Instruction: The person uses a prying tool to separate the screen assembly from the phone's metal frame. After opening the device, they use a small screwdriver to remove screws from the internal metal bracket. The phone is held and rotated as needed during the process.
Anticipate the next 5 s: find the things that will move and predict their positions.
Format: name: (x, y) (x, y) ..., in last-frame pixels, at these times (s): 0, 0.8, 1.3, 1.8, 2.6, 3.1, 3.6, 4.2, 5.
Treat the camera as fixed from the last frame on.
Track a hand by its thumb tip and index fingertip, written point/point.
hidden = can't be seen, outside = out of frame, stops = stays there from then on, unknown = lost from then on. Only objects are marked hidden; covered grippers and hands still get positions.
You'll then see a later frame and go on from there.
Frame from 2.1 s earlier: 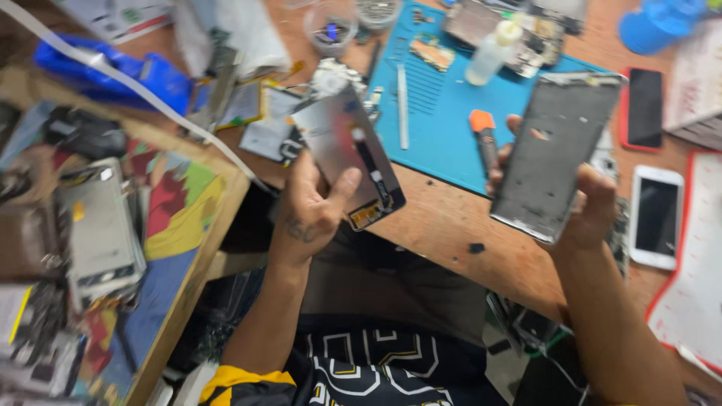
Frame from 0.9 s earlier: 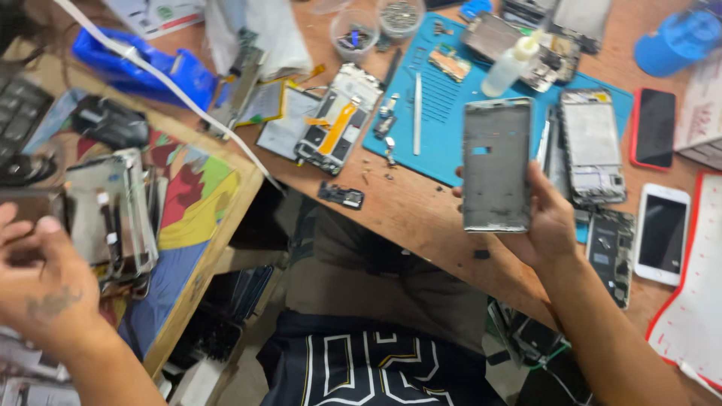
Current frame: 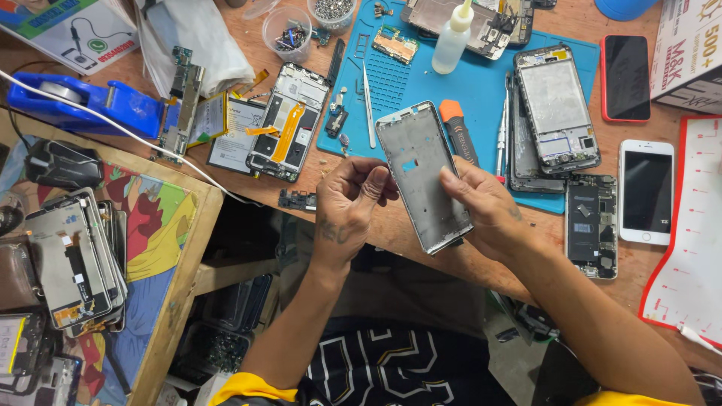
gray metal phone frame: (424, 177) (411, 185) (412, 183) (409, 185) (418, 181) (419, 171) (417, 173) (390, 167) (282, 179)
left hand: (384, 170)/(390, 170) (389, 180)/(384, 183) (380, 177)/(383, 180) (383, 178)/(385, 177) (396, 188)/(392, 185) (398, 183)/(389, 181) (388, 163)/(388, 170) (376, 176)/(369, 160) (262, 180)/(261, 166)
right hand: (449, 173)/(424, 169) (416, 196)/(423, 146) (421, 195)/(425, 149) (421, 202)/(428, 148) (429, 191)/(431, 147) (429, 189)/(441, 138) (426, 185)/(432, 139) (469, 152)/(458, 136) (409, 186)/(409, 173)

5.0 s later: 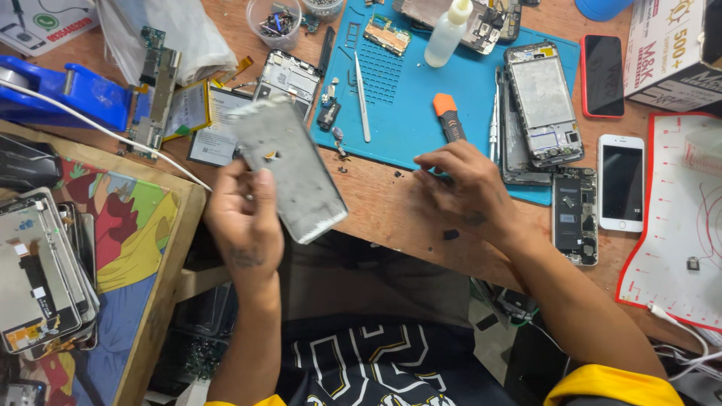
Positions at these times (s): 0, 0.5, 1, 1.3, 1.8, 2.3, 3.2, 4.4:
gray metal phone frame: (287, 168) (344, 187) (355, 146) (377, 135) (397, 157) (393, 191) (367, 189) (379, 196)
slim metal tweezers: (362, 97) (361, 82) (431, 83) (471, 126) (461, 144) (455, 148) (452, 186) (455, 186)
left hand: (265, 170)/(261, 154) (340, 186)/(325, 163) (357, 168)/(342, 154) (390, 151)/(372, 143) (411, 177)/(406, 135) (443, 230)/(402, 167) (419, 203)/(361, 156) (384, 238)/(348, 185)
right hand: (417, 174)/(417, 160) (358, 109)/(378, 86) (443, 100)/(440, 77) (479, 144)/(476, 135) (465, 164)/(461, 132) (466, 167)/(456, 138) (463, 201)/(444, 176) (466, 204)/(449, 174)

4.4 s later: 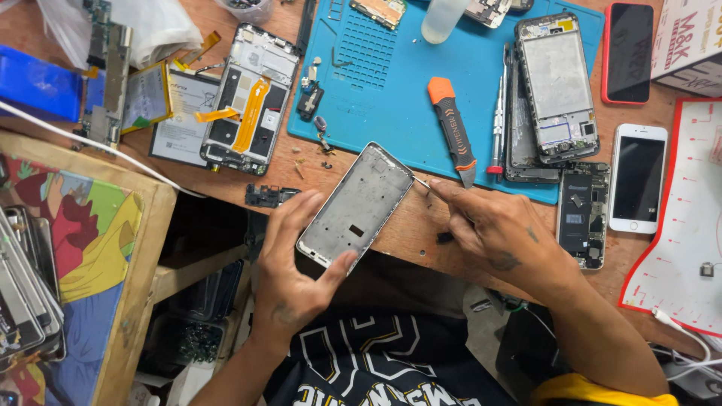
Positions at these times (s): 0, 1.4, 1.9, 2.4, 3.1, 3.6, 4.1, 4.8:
gray metal phone frame: (355, 209) (360, 203) (354, 184) (353, 179) (355, 181) (355, 182) (354, 180) (350, 169)
slim metal tweezers: (442, 196) (447, 195) (441, 171) (441, 172) (441, 176) (440, 174) (449, 159) (444, 176)
left hand: (359, 258)/(319, 195) (398, 214)/(389, 174) (397, 192)/(391, 161) (394, 194)/(395, 161) (396, 195)/(396, 163) (397, 194)/(396, 165) (391, 198)/(396, 166) (387, 196)/(402, 179)
right hand: (454, 214)/(436, 180) (448, 205)/(427, 175) (449, 184)/(430, 157) (436, 188)/(420, 158) (436, 185)/(424, 151) (440, 183)/(420, 155) (457, 178)/(426, 152) (451, 180)/(444, 165)

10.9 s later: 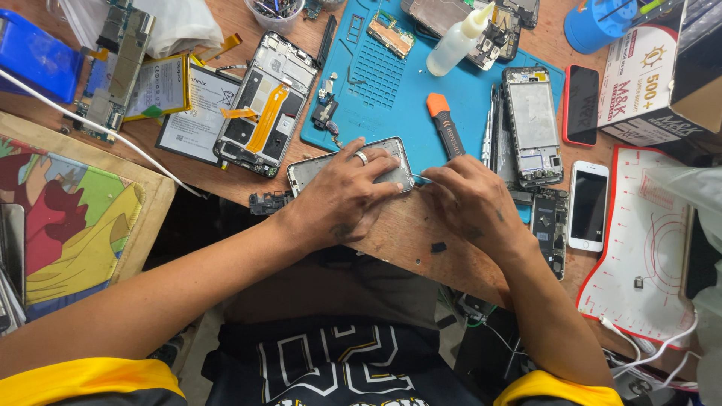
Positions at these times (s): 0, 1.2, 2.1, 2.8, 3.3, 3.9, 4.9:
right hand: (432, 191)/(426, 173) (436, 177)/(426, 169) (430, 184)/(424, 176) (424, 192)/(421, 170) (427, 185)/(421, 169) (425, 189)/(424, 170) (431, 183)/(422, 170)

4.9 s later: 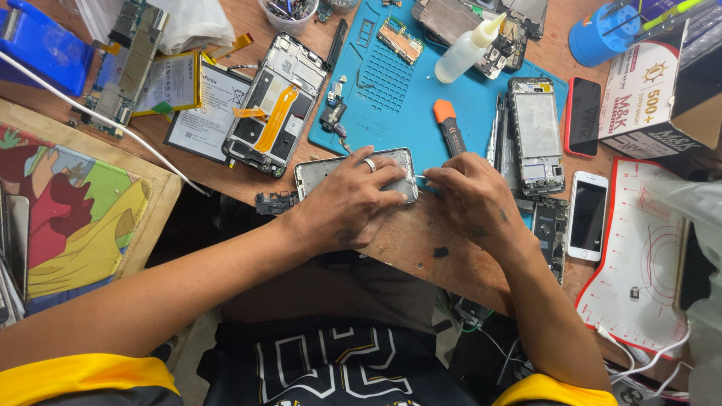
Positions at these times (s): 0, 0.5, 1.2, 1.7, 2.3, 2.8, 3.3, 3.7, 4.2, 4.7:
slim metal tweezers: (438, 178) (439, 187) (437, 184) (437, 184) (439, 189) (445, 203) (448, 180) (437, 182) (436, 171) (434, 179)
right hand: (437, 187)/(429, 174) (438, 192)/(430, 181) (436, 198)/(428, 176) (434, 194)/(428, 178) (437, 200)/(430, 185) (435, 212)/(429, 202) (437, 190)/(438, 184) (431, 190)/(430, 181) (445, 179)/(430, 165) (434, 184)/(427, 172)

